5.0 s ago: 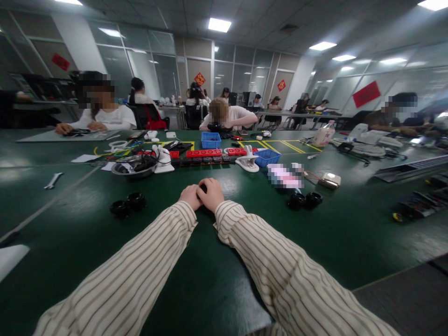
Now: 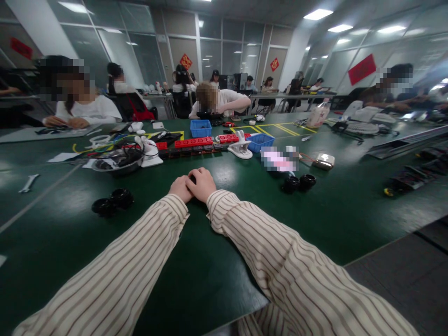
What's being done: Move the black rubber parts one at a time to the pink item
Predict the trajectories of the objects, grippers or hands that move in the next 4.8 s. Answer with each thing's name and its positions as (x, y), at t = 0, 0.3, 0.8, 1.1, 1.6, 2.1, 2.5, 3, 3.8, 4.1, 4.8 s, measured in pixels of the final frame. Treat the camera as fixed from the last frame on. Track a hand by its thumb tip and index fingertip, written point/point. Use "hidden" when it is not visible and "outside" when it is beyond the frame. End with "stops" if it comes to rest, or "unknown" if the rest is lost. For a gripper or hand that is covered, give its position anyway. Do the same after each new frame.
black round cap: (193, 178) (193, 180) (194, 179) (195, 181) (194, 181) (195, 183) (194, 183) (194, 183) (207, 171) (210, 174) (210, 176)
black threaded cylindrical part: hidden hidden hidden hidden hidden hidden hidden hidden (194, 187) (196, 187) (214, 198)
left hand: (195, 187)/(193, 183) (196, 190)/(194, 183) (195, 191)/(194, 183) (194, 190)/(191, 180) (197, 194)/(196, 179) (196, 197)/(199, 182) (195, 195)/(197, 183) (194, 194)/(195, 184) (199, 192)/(196, 182) (199, 195)/(188, 175) (197, 200)/(187, 181)
right hand: (187, 179)/(188, 178) (189, 180)/(186, 177) (190, 181)/(188, 177) (188, 184)/(192, 175) (190, 185)/(190, 174) (193, 188)/(187, 177) (189, 187)/(190, 180) (186, 189)/(190, 178) (198, 172)/(208, 171) (205, 174)/(210, 169) (190, 190)/(187, 184)

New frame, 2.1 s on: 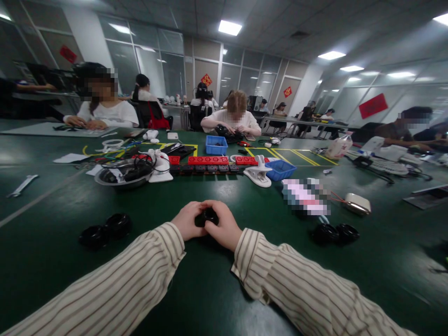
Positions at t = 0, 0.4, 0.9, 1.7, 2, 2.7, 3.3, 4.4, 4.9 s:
black round cap: (209, 217) (208, 215) (208, 216) (224, 202) (225, 204) (226, 206) (226, 206) (226, 206) (225, 210)
black threaded cylindrical part: hidden hidden hidden (205, 216) (207, 217) (229, 237) (254, 260) (227, 242) (217, 232)
left hand: (206, 230)/(211, 211) (206, 228)/(209, 212) (204, 227)/(207, 213) (211, 225)/(208, 211) (210, 228)/(200, 200) (207, 235)/(198, 206) (210, 241)/(199, 206) (213, 249)/(212, 204) (222, 245)/(222, 226)
right hand: (207, 222)/(201, 207) (201, 220)/(203, 211) (198, 222)/(204, 208) (213, 201)/(225, 202) (220, 202)/(226, 197) (202, 223)/(198, 215) (254, 267)/(244, 255) (230, 224)/(229, 210) (221, 214)/(218, 207)

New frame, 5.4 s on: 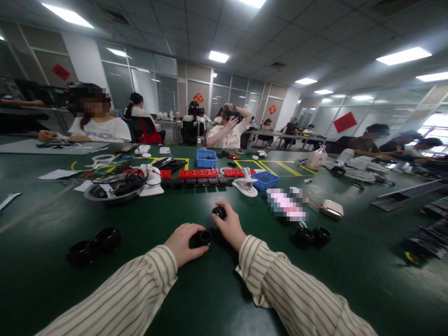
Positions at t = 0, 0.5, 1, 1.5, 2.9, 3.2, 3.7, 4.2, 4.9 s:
black round cap: (219, 212) (206, 229) (203, 234) (203, 236) (202, 237) (201, 237) (204, 236) (203, 243) (202, 244)
left hand: (206, 245)/(206, 234) (201, 242)/(205, 231) (203, 246)/(203, 234) (201, 248)/(202, 233) (205, 253)/(204, 229) (201, 248)/(201, 234) (203, 253)/(202, 233) (198, 251)/(204, 235) (200, 251)/(203, 236)
right hand: (214, 215)/(215, 206) (198, 226)/(198, 231) (191, 239)/(197, 230) (196, 241)/(194, 223) (192, 243)/(195, 229) (195, 241)/(196, 234) (192, 243)/(198, 228) (201, 245)/(192, 240) (200, 246)/(192, 242)

